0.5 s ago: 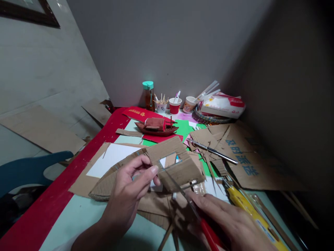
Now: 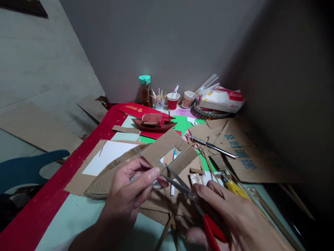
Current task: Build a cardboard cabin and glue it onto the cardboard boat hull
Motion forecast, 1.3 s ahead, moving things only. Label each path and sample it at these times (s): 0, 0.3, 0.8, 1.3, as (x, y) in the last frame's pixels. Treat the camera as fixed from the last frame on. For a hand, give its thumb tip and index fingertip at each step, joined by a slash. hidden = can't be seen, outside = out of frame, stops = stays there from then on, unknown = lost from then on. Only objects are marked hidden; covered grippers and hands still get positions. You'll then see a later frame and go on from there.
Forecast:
cardboard cabin piece with two windows: (167, 153) (169, 155) (174, 161) (173, 162)
left hand: (161, 167)/(157, 177) (165, 174)/(163, 176) (170, 180)/(165, 177) (172, 181)/(163, 183)
right hand: (189, 227)/(192, 205) (197, 214)/(196, 207) (213, 214)/(198, 207) (213, 216)/(198, 205)

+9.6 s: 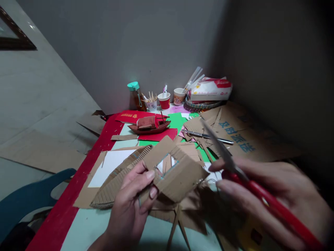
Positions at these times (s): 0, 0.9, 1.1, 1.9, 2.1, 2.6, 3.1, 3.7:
red-handled scissors: (240, 174) (213, 178) (210, 179) (254, 136) (266, 126) (247, 132) (231, 146) (198, 165)
cardboard cabin piece with two windows: (172, 171) (187, 203) (187, 203) (185, 186) (161, 153) (186, 168) (199, 196) (149, 165)
left hand: (158, 171)/(158, 167) (178, 173)/(174, 165) (182, 177)/(172, 162) (167, 173)/(164, 168) (155, 164)/(148, 156) (183, 183)/(169, 174) (163, 168)/(169, 171) (139, 159)/(140, 152)
right hand: (220, 174)/(219, 180) (192, 196)/(193, 186) (191, 197)/(196, 187) (225, 151)/(227, 134) (235, 143)/(242, 124) (226, 143)/(224, 132) (217, 165)/(207, 146) (207, 171)/(197, 163)

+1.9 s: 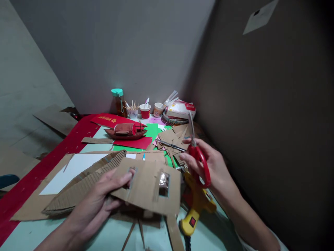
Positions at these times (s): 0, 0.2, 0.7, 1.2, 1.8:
red-handled scissors: (195, 148) (201, 142) (192, 145) (182, 153) (162, 169)
cardboard cabin piece with two windows: (147, 185) (131, 157) (149, 169) (154, 191) (119, 168)
left hand: (134, 174)/(132, 171) (124, 166)/(119, 159) (144, 181)/(135, 174) (129, 168)/(136, 172) (110, 162)/(112, 155)
right hand: (177, 156)/(182, 145) (183, 151)/(191, 139) (178, 151)/(181, 143) (169, 166)/(168, 153) (168, 174)/(161, 168)

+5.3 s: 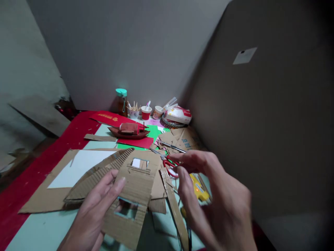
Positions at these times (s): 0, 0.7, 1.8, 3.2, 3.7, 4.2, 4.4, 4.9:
cardboard cabin piece with two windows: (133, 188) (159, 167) (160, 164) (161, 155) (163, 160) (158, 178) (139, 183) (107, 164)
cardboard boat hull: (97, 178) (97, 178) (97, 178) (97, 178) (97, 178) (97, 178) (97, 178) (86, 188)
left hand: (126, 178)/(123, 168) (156, 154)/(154, 158) (137, 146)/(144, 154) (155, 161)/(158, 155) (158, 165)/(161, 163) (148, 190)/(150, 201) (114, 182)/(118, 166) (93, 162)/(104, 157)
right hand: (181, 172)/(177, 163) (166, 162)/(166, 145) (174, 156)/(175, 148) (167, 167)/(165, 164) (170, 160)/(169, 153) (163, 184)/(157, 162) (141, 188)/(137, 167) (113, 169)/(111, 149)

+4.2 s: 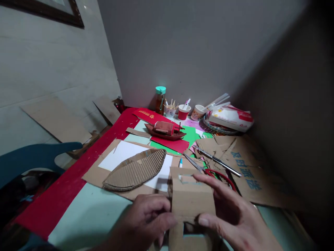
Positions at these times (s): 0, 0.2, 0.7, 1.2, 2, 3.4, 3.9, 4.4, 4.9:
cardboard cabin piece with two windows: (192, 202) (166, 201) (137, 163) (139, 163) (145, 168) (156, 183) (158, 170) (162, 189) (165, 197)
cardboard boat hull: (136, 170) (136, 170) (119, 180) (123, 181) (128, 182) (142, 194) (144, 168) (145, 179) (148, 180)
left hand: (176, 212)/(177, 228) (140, 186)/(146, 171) (127, 156)/(136, 154) (125, 158)/(135, 155) (131, 162)/(140, 162) (143, 166)/(155, 167) (130, 145)/(135, 142) (141, 165)/(145, 160) (145, 161)/(146, 160)
right hand: (199, 216)/(193, 179) (168, 212)/(167, 177) (142, 171)/(142, 149) (146, 170)/(146, 151) (157, 178)/(149, 163) (171, 175)/(160, 176) (176, 170)/(165, 162) (173, 181)/(165, 174) (169, 184)/(162, 176)

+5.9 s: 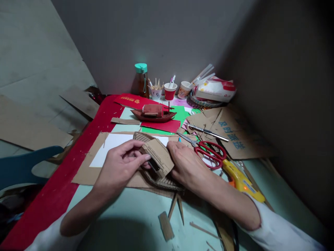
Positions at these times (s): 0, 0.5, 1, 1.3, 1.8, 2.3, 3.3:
cardboard cabin piece with two windows: (158, 155) (155, 158) (159, 159) (166, 161) (163, 162) (162, 160) (162, 163)
left hand: (149, 153)/(145, 147) (146, 161)/(142, 163) (150, 158)/(149, 154) (154, 156)/(160, 149) (153, 175)/(141, 147) (148, 178)/(151, 161) (143, 172)/(152, 154)
right hand: (176, 165)/(167, 157) (173, 163)/(168, 155) (177, 168)/(171, 162) (170, 183)/(163, 151) (162, 180)/(153, 156) (174, 161)/(164, 145) (178, 162)/(168, 146)

